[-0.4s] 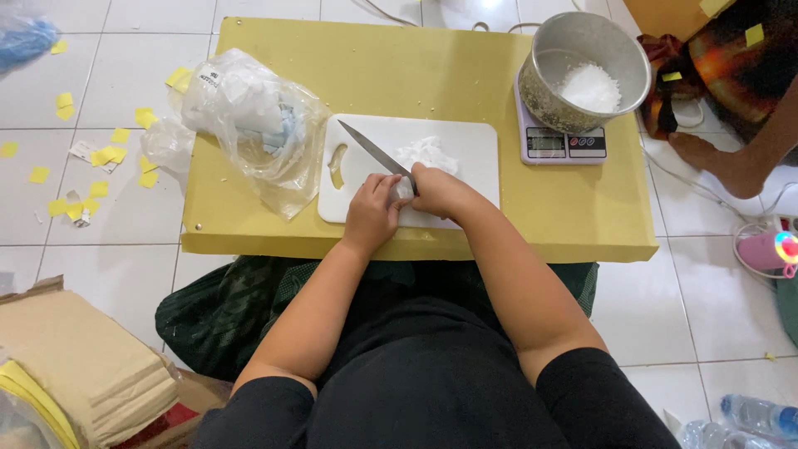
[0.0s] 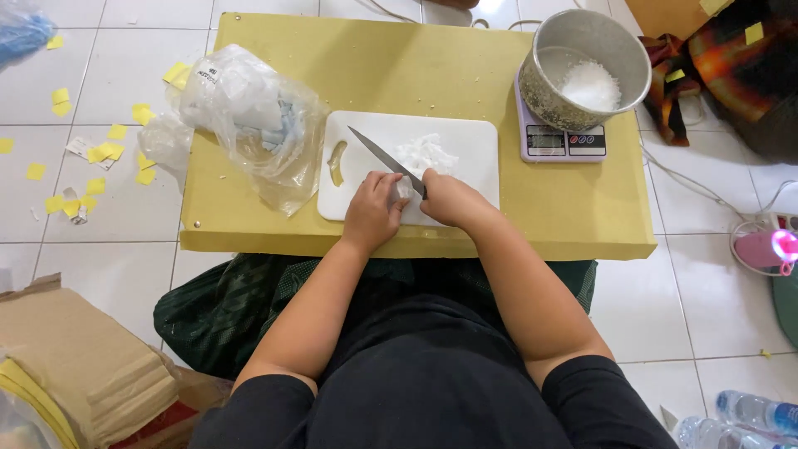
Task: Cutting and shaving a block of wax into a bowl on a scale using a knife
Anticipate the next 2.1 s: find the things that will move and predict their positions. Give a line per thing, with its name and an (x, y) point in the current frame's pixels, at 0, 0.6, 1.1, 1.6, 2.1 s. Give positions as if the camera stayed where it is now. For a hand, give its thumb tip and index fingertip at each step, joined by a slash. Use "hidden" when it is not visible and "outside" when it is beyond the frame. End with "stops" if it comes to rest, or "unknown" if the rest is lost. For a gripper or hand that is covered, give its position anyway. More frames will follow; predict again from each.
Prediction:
kitchen knife: (391, 163) (407, 155) (409, 160) (413, 169) (408, 169)
small white wax block: (403, 188) (391, 195) (377, 182) (376, 185) (386, 199)
left hand: (405, 199)/(399, 179) (403, 203)/(401, 180) (381, 197)/(371, 168) (382, 200)/(376, 169) (401, 200)/(398, 183)
right hand: (426, 205)/(433, 196) (433, 201)/(436, 179) (432, 208)/(437, 197) (437, 215)/(443, 203) (433, 217)/(440, 210)

